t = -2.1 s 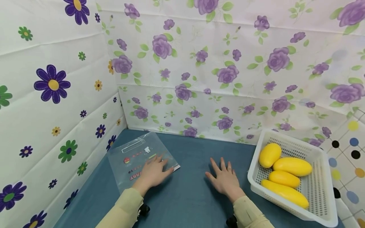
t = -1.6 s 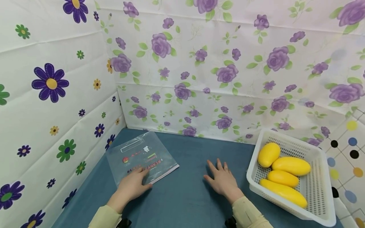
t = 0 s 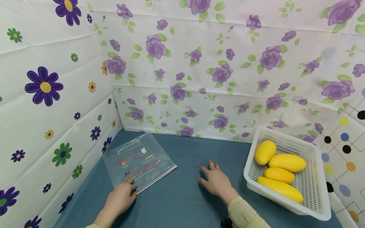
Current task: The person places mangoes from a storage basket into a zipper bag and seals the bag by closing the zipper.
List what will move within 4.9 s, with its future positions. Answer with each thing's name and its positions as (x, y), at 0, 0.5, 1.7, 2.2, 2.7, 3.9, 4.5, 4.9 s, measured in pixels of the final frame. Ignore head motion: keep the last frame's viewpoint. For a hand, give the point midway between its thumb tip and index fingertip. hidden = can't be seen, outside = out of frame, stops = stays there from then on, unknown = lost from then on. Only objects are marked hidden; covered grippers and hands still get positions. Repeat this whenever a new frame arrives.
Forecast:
clear printed zipper bag: (139, 163) (143, 165) (172, 166) (175, 163) (174, 162) (176, 159) stops
left hand: (137, 189) (139, 191) (154, 187) (152, 177) (154, 177) stops
right hand: (198, 172) (195, 173) (187, 182) (190, 182) (195, 179) (196, 177) unknown

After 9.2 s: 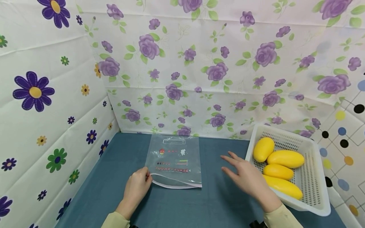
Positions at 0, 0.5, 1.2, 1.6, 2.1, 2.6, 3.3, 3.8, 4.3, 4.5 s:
right hand: (217, 162) (222, 160) (232, 160) (241, 160) (250, 163) (265, 167) (277, 179) (278, 184) stops

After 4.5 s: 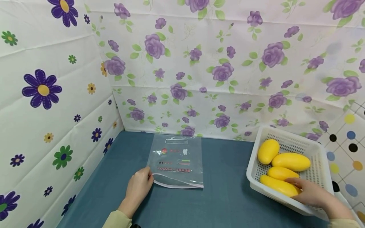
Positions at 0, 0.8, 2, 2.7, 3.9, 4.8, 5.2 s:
long yellow mango: (284, 188) (282, 186) (280, 186) (283, 186) (281, 177) (285, 173) (283, 170)
right hand: (281, 187) (279, 185) (279, 185) (278, 184) (279, 175) (276, 172) (272, 170)

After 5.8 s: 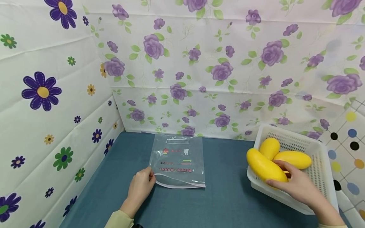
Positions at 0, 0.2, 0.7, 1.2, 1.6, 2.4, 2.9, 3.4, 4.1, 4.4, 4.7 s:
long yellow mango: (267, 168) (266, 168) (265, 167) (259, 166) (252, 166) (238, 166) (231, 168) (225, 170) (214, 176) (208, 180) (203, 182)
right hand: (266, 168) (264, 168) (262, 165) (255, 164) (248, 164) (235, 165) (228, 167) (222, 169) (211, 174) (205, 178) (201, 180)

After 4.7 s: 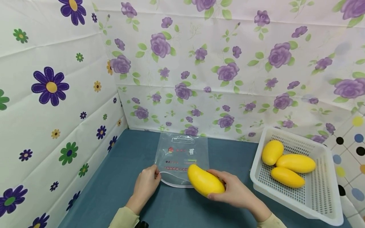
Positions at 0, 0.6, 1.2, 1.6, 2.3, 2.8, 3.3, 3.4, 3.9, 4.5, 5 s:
long yellow mango: (206, 182) (197, 188) (191, 191) (187, 193) (184, 186) (180, 186) (178, 185) (178, 183) (176, 180) (176, 174) (174, 168)
left hand: (157, 173) (158, 173) (158, 173) (159, 173) (162, 175) stops
right hand: (204, 180) (196, 185) (189, 187) (186, 190) (183, 184) (180, 187) (177, 185) (177, 184) (177, 183) (176, 184) (175, 179)

